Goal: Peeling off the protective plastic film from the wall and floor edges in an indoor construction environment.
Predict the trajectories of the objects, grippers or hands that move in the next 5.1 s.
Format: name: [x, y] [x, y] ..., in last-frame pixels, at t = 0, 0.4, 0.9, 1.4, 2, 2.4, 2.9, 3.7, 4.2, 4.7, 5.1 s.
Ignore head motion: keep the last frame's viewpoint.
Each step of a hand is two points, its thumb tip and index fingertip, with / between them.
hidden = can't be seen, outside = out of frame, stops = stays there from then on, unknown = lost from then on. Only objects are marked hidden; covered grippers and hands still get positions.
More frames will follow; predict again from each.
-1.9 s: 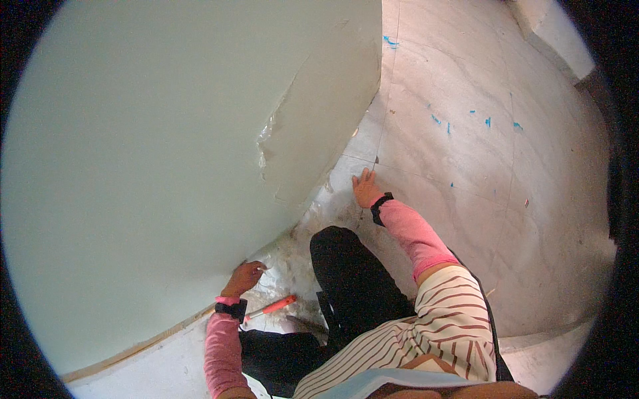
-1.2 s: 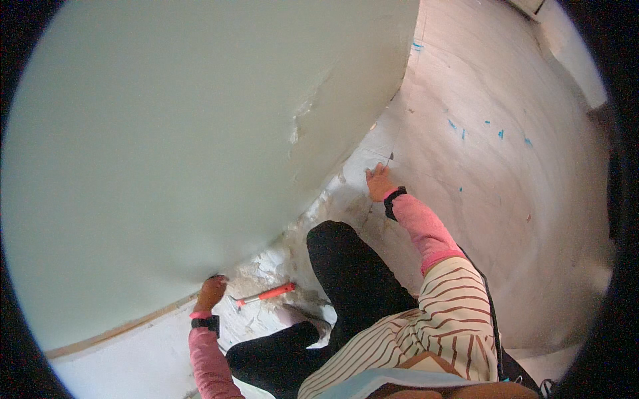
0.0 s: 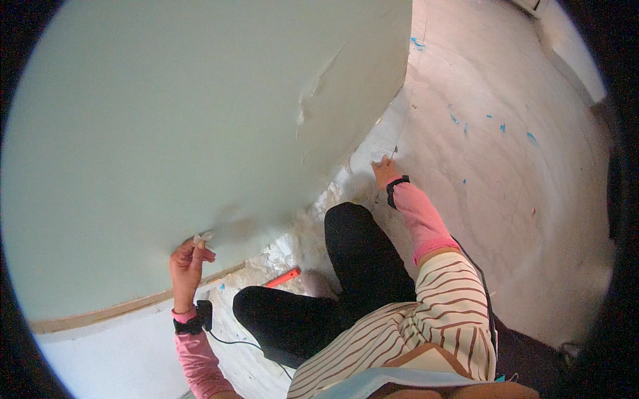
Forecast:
clear protective plastic film: [324, 108] [324, 108] [324, 108] [324, 108] [341, 98] [310, 87] [317, 91] [324, 96] [314, 117] [319, 123] [319, 129]
small crumpled scrap of film and tape: [203, 238] [228, 231] [253, 225] hidden hidden hidden hidden hidden hidden hidden hidden
left hand: [203, 245]/[208, 242] [222, 231]/[228, 235] [253, 235]/[255, 229] [274, 235]/[279, 229] [286, 239]/[293, 235] [264, 232]/[272, 232] [293, 173]/[304, 164] [318, 116]/[329, 119] [316, 141]/[325, 145] [312, 152]/[320, 153] [313, 152]/[321, 148]
right hand: [378, 181]/[374, 162] [376, 174]/[375, 158] [265, 234]/[250, 216] [330, 121]/[329, 123] [341, 86]/[340, 96] [318, 94]/[321, 105] [322, 109]/[323, 119] [329, 122]/[330, 132] [306, 105]/[307, 118] [314, 125]/[318, 138] [326, 147]/[329, 157]

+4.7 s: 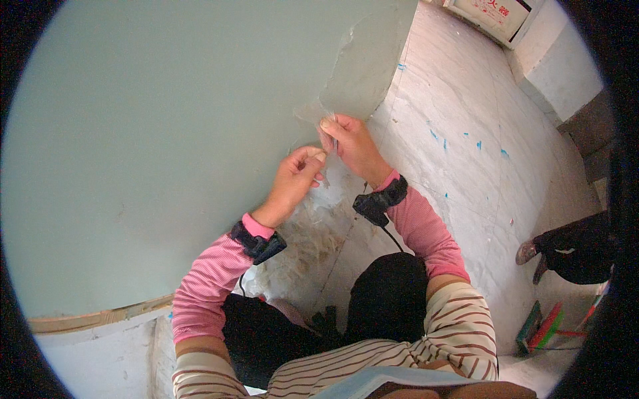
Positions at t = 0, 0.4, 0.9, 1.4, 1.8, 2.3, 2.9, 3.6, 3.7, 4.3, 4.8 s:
clear protective plastic film: [326, 125] [322, 132] [312, 125] [323, 121] [324, 128] [326, 139] [305, 167] [307, 178] [306, 179] [308, 177] [304, 152]
left hand: [319, 155]/[324, 158] [320, 155]/[326, 153] [313, 151]/[320, 150] [315, 132]/[326, 134] [325, 142]/[334, 144] [330, 154]/[337, 158] [316, 193]/[321, 189] [313, 196]/[316, 193] [309, 192]/[312, 188] [311, 187]/[314, 187] [305, 171]/[311, 166]
right hand: [325, 124]/[326, 139] [332, 151]/[333, 163] [308, 118]/[313, 126] [327, 131]/[331, 141] [346, 167]/[346, 176] [323, 133]/[329, 143] [301, 153]/[306, 151] [302, 152]/[308, 151] [305, 154]/[311, 153] [298, 150]/[307, 150] [308, 154]/[314, 156]

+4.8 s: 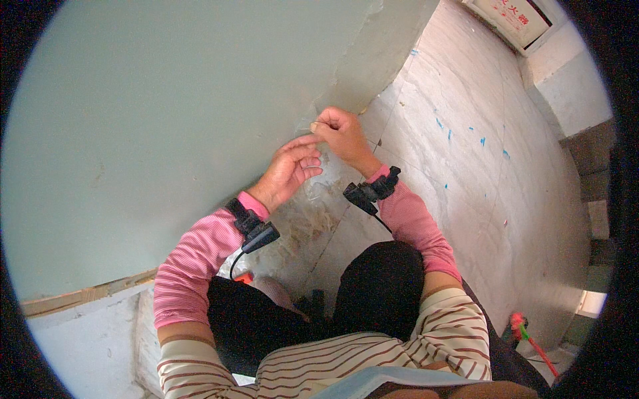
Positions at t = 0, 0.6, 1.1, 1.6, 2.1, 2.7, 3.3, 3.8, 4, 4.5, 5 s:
clear protective plastic film: [310, 124] [307, 126] [314, 124] [316, 126] [332, 128] [319, 126] [332, 127] [330, 119] [326, 122] [327, 117] [324, 115]
left hand: [309, 144]/[316, 141] [308, 132]/[314, 134] [312, 140]/[320, 142] [320, 147]/[326, 150] [333, 154]/[338, 158] [313, 146]/[317, 149] [348, 161]/[353, 170] [324, 162]/[331, 168] [313, 155]/[322, 161] [306, 144]/[314, 149] [310, 143]/[316, 144]
right hand: [314, 127]/[321, 130] [314, 112]/[325, 117] [321, 109]/[328, 119] [320, 120]/[326, 129] [329, 134]/[337, 144] [312, 139]/[322, 146] [348, 142]/[350, 147] [323, 142]/[332, 146] [318, 143]/[326, 146] [316, 144]/[318, 145] [313, 128]/[323, 132]

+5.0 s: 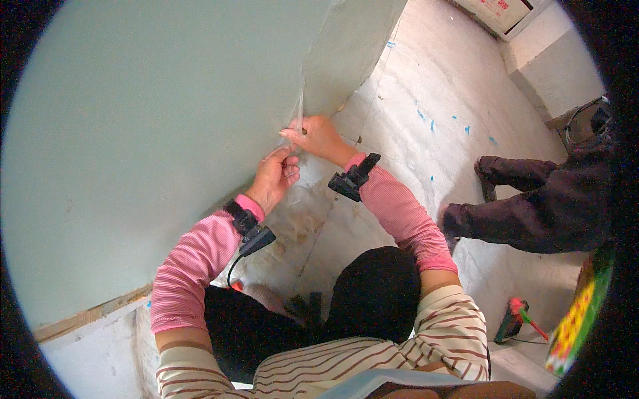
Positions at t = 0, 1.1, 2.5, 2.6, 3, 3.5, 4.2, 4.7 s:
clear protective plastic film: [297, 118] [305, 115] [326, 129] [321, 130] [336, 172] [309, 206] [306, 221] [305, 221]
left hand: [284, 148]/[291, 149] [306, 150]/[310, 153] [333, 166]/[333, 177] [325, 168]/[326, 178] [329, 190]/[328, 200] [304, 202]/[308, 208] [307, 211]/[307, 214] [305, 211]/[305, 213]
right hand: [287, 132]/[298, 135] [299, 127]/[318, 125] [316, 94]/[327, 92] [318, 95]/[325, 94] [346, 158]/[351, 159] [310, 152]/[316, 147] [282, 145]/[284, 152] [282, 145]/[284, 151]

